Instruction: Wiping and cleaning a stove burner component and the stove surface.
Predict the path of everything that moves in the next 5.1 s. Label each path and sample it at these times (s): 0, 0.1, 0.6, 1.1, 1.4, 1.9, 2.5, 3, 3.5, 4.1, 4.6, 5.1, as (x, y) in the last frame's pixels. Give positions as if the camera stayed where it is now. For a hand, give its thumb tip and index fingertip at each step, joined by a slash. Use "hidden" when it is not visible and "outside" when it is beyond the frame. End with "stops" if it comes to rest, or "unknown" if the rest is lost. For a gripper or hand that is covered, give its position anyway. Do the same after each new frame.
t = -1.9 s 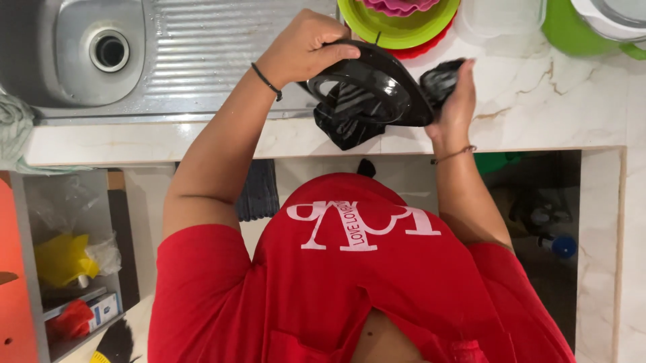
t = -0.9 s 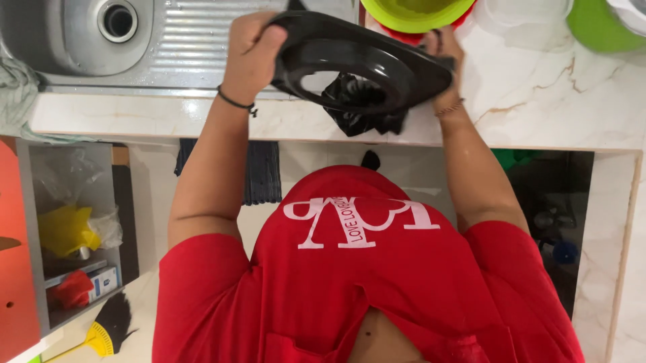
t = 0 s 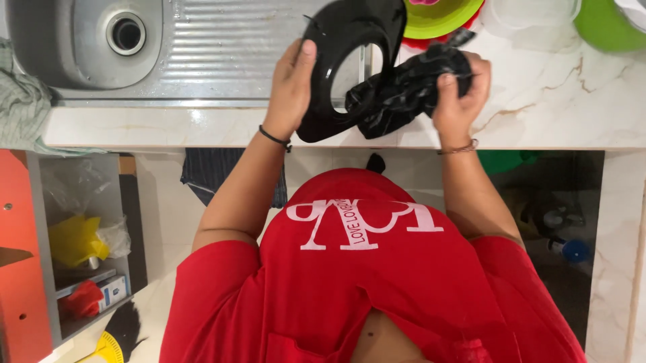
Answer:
black stove burner drip tray: (351, 69) (361, 71) (374, 81) (366, 83) (365, 70) (354, 71) (361, 83) (368, 85) (362, 86) (356, 79) (358, 80) (356, 84)
black checked cloth: (412, 87) (403, 83) (392, 103) (382, 106) (379, 91) (382, 105) (386, 90) (405, 62) (384, 72) (376, 74) (377, 63) (371, 82)
left hand: (307, 45)/(320, 38) (322, 50)/(335, 55) (340, 75)/(348, 83) (336, 73)/(351, 74) (326, 57)/(345, 62) (305, 50)/(320, 61) (304, 74)/(324, 63) (322, 85)/(339, 84) (320, 86)/(336, 84) (308, 82)/(331, 65) (307, 82)/(335, 65) (326, 83)/(335, 74)
right hand: (446, 71)/(459, 62) (416, 74)/(434, 64) (414, 35)/(420, 26) (401, 38)/(400, 26) (342, 129)/(336, 126) (347, 146)/(334, 138) (415, 56)/(432, 31) (378, 72)/(372, 50) (371, 71)/(362, 48) (339, 105)/(326, 94) (335, 105)/(321, 90) (361, 75)/(350, 53)

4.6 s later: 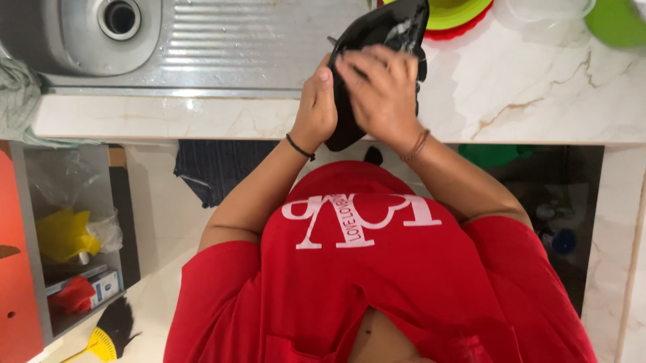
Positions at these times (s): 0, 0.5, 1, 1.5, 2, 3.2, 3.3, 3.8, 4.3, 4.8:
black stove burner drip tray: (376, 69) (371, 73) (374, 76) (369, 75) (373, 76) (332, 58) (333, 60) (328, 66) (335, 72) (356, 75)
black checked cloth: (396, 50) (388, 71) (393, 76) (403, 59) (407, 69) (402, 107) (404, 91) (414, 95) (458, 80) (388, 108)
left hand: (323, 69)/(350, 52) (341, 71)/(349, 62) (344, 76)/(346, 71) (339, 75)/(341, 63) (337, 80)/(336, 69) (264, 71)/(281, 52) (265, 73)/(282, 50) (259, 80)/(283, 60) (263, 80)/(285, 58) (297, 81)/(315, 67)
right hand: (349, 94)/(337, 78) (378, 63)/(369, 39) (379, 63)/(370, 36) (385, 67)/(378, 43) (420, 41)/(452, 0) (367, 128)/(360, 112) (376, 110)/(374, 90) (437, 66)/(441, 44) (497, 73)/(519, 56) (347, 133)/(335, 126)

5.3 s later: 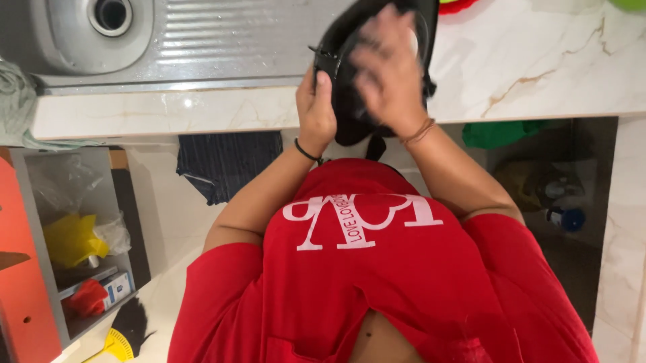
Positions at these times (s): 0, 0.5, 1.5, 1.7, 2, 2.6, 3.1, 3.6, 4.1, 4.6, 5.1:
black stove burner drip tray: (369, 65) (370, 72) (378, 74) (370, 71) (384, 77) (372, 51) (453, 68) (493, 74) (516, 80) (517, 73) (530, 69)
black checked cloth: (386, 77) (392, 99) (410, 55) (420, 75) (418, 56) (424, 89) (515, 90) (554, 74) (544, 71) (546, 51) (545, 60)
left hand: (321, 71)/(334, 54) (330, 77)/(343, 71) (323, 78)/(338, 67) (311, 79)/(330, 70) (325, 85)/(341, 83) (291, 73)/(322, 59) (400, 65)/(401, 74) (449, 71)/(438, 58) (473, 68)/(466, 87) (486, 62)/(472, 85) (496, 64)/(483, 80)
right hand: (359, 80)/(354, 62) (369, 57)/(369, 44) (394, 52)/(391, 35) (397, 52)/(395, 34) (349, 95)/(342, 81) (377, 113)/(379, 97) (581, 62)/(585, 45) outside (543, 60)/(568, 35) (510, 73)/(505, 66) (488, 104)/(485, 78)

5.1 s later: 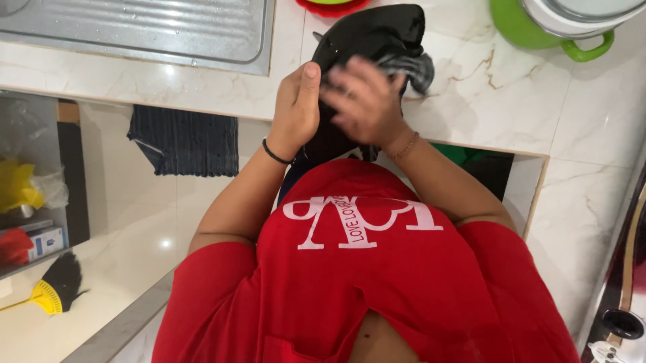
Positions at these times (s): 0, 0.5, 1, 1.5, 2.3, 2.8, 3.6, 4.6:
black stove burner drip tray: (361, 81) (367, 80) (373, 81) (370, 66) (502, 112) (636, 188) (627, 130) (624, 118)
black checked cloth: (390, 75) (385, 72) (421, 96) (380, 105) (596, 246) (628, 210) outside outside
left hand: (311, 67)/(329, 85) (318, 65)/(335, 79) (326, 65)/(337, 78) (324, 32)/(309, 61) (469, 54)/(432, 71) (624, 150)/(610, 154) (574, 89)/(596, 69) (619, 51)/(627, 48)
right hand: (335, 110)/(333, 83) (336, 117)/(343, 67) (483, 69)/(500, 46) (402, 89)/(429, 59) outside outside (608, 221)/(614, 213) outside

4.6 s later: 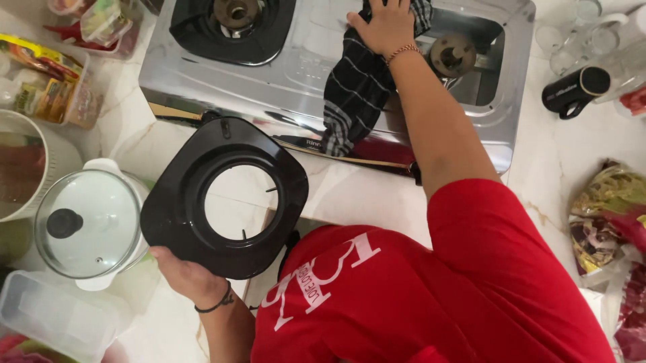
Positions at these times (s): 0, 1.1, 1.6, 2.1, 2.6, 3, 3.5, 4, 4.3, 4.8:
black stove burner drip tray: (226, 198) (218, 179) (233, 177) (236, 176) (240, 177) (236, 180) (216, 191) (237, 185) (239, 192) (229, 202)
black checked cloth: (363, 77) (470, 142) (496, 81) (505, 89) (482, 107) (401, 93) (343, 31) (430, 10) (370, 13) (322, 145)
left hand: (151, 251)/(164, 215) (140, 238)/(148, 201) (160, 223)/(171, 199) (164, 221)/(170, 193) (163, 219)/(177, 187) (157, 227)/(174, 188) (145, 243)/(152, 202) (163, 236)/(174, 198) (159, 246)/(173, 205) (150, 242)/(169, 213)
right hand: (351, 20)/outside (483, 124)/(503, 88) (521, 25)/(508, 11) (533, 69)/(515, 57) (479, 131)/(490, 113) (424, 79)/(418, 70) (372, 29)/(373, 8) (428, 15)/(429, 11) (369, 26)/(379, 5) (333, 150)/(330, 135)

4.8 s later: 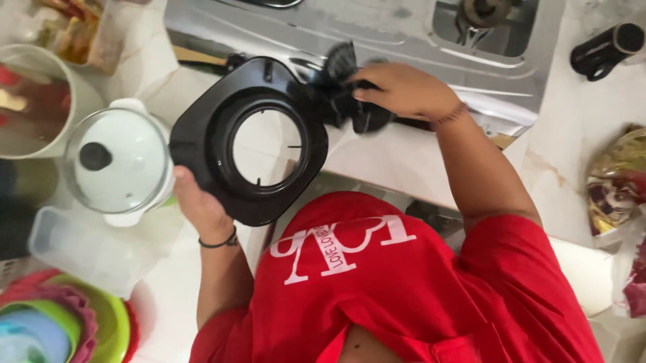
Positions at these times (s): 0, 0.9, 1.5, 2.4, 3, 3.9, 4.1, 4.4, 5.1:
black stove burner drip tray: (252, 141) (307, 159) (311, 166) (284, 155) (278, 150) (292, 154) (288, 150) (292, 154) (299, 165)
black checked cloth: (345, 91) (342, 147) (334, 138) (294, 172) (321, 144) (296, 150) (292, 135) (294, 157) (304, 139)
left hand: (177, 171)/(193, 147) (257, 164)/(275, 174) (274, 163)/(284, 176) (233, 156)/(248, 173) (224, 159)/(239, 178) (253, 166)/(273, 168) (248, 160)/(262, 174) (246, 162)/(264, 172) (255, 164)/(263, 179)
right hand: (357, 96)/(354, 82) (365, 127)/(371, 112) (317, 143)/(329, 125) (290, 217)/(284, 212) (317, 124)/(326, 107) (294, 133)/(289, 118) (280, 178)/(273, 164) (284, 182)/(277, 170) (289, 143)/(288, 131)

